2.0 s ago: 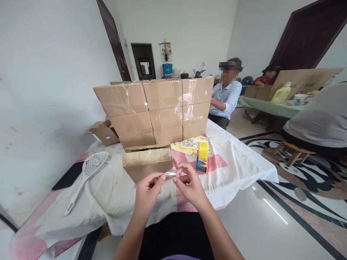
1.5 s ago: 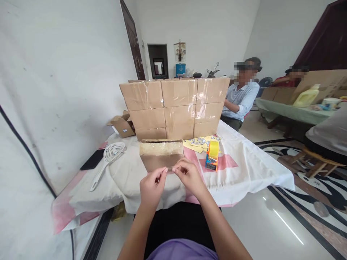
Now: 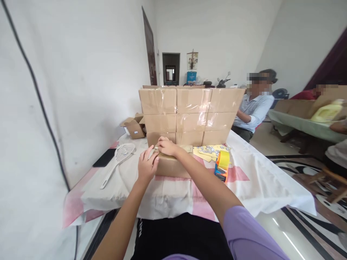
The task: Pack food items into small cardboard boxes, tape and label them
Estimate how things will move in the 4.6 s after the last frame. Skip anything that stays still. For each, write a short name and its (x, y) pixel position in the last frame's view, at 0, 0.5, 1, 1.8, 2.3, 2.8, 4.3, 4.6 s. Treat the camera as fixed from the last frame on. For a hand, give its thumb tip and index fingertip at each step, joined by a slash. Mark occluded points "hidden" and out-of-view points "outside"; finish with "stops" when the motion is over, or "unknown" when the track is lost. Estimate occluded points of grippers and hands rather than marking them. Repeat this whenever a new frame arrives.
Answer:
small taped cardboard box: (172, 162) (170, 162) (173, 161) (172, 162) (171, 161) (167, 160) (161, 159) (160, 159)
blue-edged white label sticker: hidden hidden hidden hidden hidden (198, 143) (187, 153) (189, 152)
left hand: (157, 158)/(159, 153) (157, 159)/(159, 155) (158, 154)/(160, 155) (154, 153)/(159, 152) (153, 155)/(158, 153) (147, 154)/(152, 153) (144, 155)/(150, 154) (143, 155)/(148, 154)
right hand: (158, 149)/(158, 151) (163, 145)/(166, 144) (200, 163)/(202, 161) unknown

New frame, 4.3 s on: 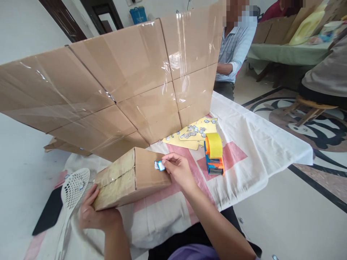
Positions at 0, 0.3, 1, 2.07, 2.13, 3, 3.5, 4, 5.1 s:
small taped cardboard box: (132, 178) (130, 177) (133, 177) (127, 182) (127, 183) (122, 182) (120, 181) (120, 181) (127, 184)
blue-edged white label sticker: (161, 166) (163, 166) (161, 167) (164, 160) (163, 159) hidden hidden hidden hidden
small white label sticker: (156, 165) (156, 165) hidden (157, 165) (156, 165) (176, 145) (183, 137) (184, 136) (158, 167)
right hand: (161, 161)/(162, 161) (163, 160)/(167, 160) (163, 161)/(169, 161) (164, 157)/(166, 147) (163, 155)/(165, 143) unknown

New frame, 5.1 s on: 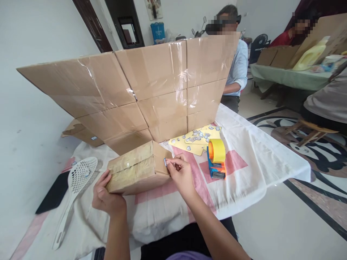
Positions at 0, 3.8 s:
small taped cardboard box: (141, 170) (225, 101)
open cardboard box with torn flaps: (83, 134) (55, 200)
left hand: (102, 189)/(114, 177) outside
right hand: (167, 161)/(165, 162) (206, 183)/(205, 165)

